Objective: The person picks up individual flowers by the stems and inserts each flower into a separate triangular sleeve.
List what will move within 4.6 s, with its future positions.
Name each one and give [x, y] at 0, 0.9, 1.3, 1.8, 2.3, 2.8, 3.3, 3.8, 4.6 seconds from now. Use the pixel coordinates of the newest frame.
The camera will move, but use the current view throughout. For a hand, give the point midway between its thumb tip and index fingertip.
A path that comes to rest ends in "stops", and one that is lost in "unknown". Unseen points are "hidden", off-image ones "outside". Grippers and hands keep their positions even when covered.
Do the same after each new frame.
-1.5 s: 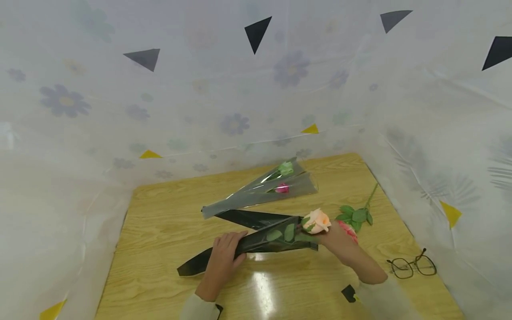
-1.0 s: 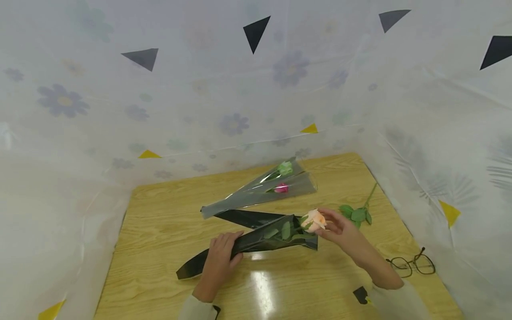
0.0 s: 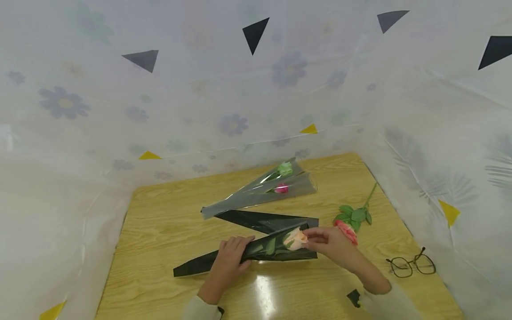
black triangular flower sleeve: [251, 252] [254, 258] [254, 257] [251, 258] [264, 266] [260, 266] [270, 257] [273, 241] [268, 213]
peach rose: [270, 247] [268, 257] [267, 258] [263, 254] [274, 264] [278, 266] [294, 254] [297, 237] [292, 210]
left hand: [255, 249] [259, 255] [257, 254] [256, 255] [272, 267] [265, 267] [245, 262] [240, 248] [241, 223]
right hand: [306, 240] [303, 248] [302, 253] [297, 241] [279, 270] [289, 264] [309, 250] [311, 233] [301, 207]

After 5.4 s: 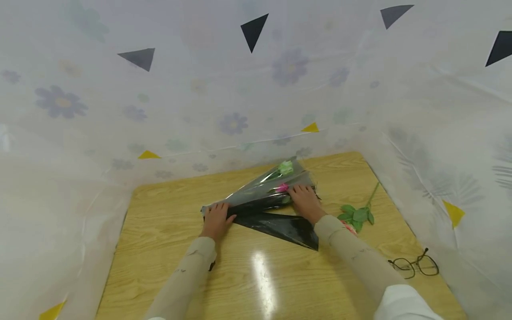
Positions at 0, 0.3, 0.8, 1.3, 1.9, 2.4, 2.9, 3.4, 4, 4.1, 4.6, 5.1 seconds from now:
black triangular flower sleeve: [275, 226] [275, 226] [275, 227] [276, 228] [276, 235] [275, 233] [284, 238] [280, 248] [272, 259] [272, 258] [262, 259] [265, 258]
left hand: [235, 211] [236, 210] [252, 227] [261, 231] [263, 236] [260, 227] [253, 233] [248, 247] [250, 260] [251, 262] [262, 259] [266, 259]
right hand: [293, 196] [293, 198] [314, 221] [320, 229] [316, 240] [312, 236] [336, 233] [337, 241] [328, 249] [327, 251] [318, 253] [317, 249]

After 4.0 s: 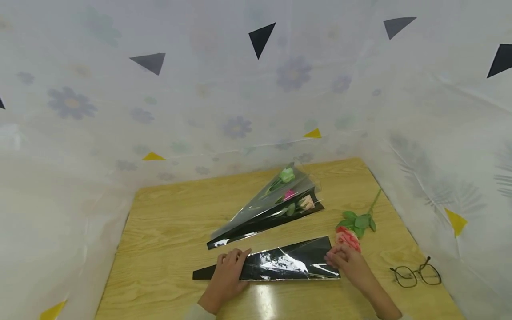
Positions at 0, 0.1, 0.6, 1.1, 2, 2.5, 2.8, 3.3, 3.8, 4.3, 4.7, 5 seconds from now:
black triangular flower sleeve: [275, 264] [275, 263] [266, 264] [269, 264] [269, 269] [266, 263] [264, 265] [270, 272] stops
left hand: [252, 265] [252, 266] [263, 263] [268, 264] [269, 269] [262, 262] [262, 265] [268, 272] [269, 270] [271, 272] stops
right hand: [331, 255] [329, 256] [320, 258] [320, 254] [313, 269] [313, 263] [314, 262] [310, 269] [307, 276] stops

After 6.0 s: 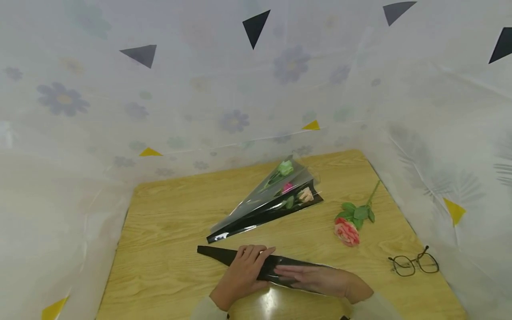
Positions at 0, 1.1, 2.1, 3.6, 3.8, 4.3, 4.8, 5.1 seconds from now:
black triangular flower sleeve: [270, 268] [266, 256] [257, 250] [254, 250] [252, 250] [246, 245] [234, 235] [229, 236]
large pink rose: [358, 214] [358, 214] [357, 214] [351, 209] [351, 208] [344, 202] [331, 211] [337, 218]
left hand: [275, 267] [264, 257] [252, 251] [248, 252] [246, 251] [240, 247] [226, 239] [223, 239]
right hand: [291, 273] [307, 256] [353, 230] [357, 216] [354, 215] [351, 209] [352, 219] [358, 223]

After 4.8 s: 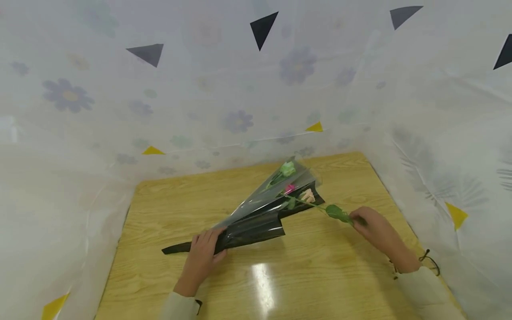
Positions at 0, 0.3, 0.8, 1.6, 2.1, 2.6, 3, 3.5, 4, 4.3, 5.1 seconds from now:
black triangular flower sleeve: [236, 235] [231, 236] [236, 236] [249, 243] [251, 243] [257, 249] [252, 246] [258, 250] [259, 250] [252, 246] [252, 249]
large pink rose: [334, 212] [341, 219] [329, 227] [306, 236] [307, 240] [302, 246] [302, 242] [298, 251] [294, 248] [290, 246] [283, 247]
left hand: [228, 239] [225, 239] [230, 241] [243, 244] [245, 245] [252, 249] [249, 248] [255, 251] [256, 250] [253, 247] [252, 250]
right hand: [354, 221] [361, 225] [349, 228] [326, 238] [326, 239] [322, 244] [327, 243] [320, 249] [315, 244] [324, 231] [326, 239]

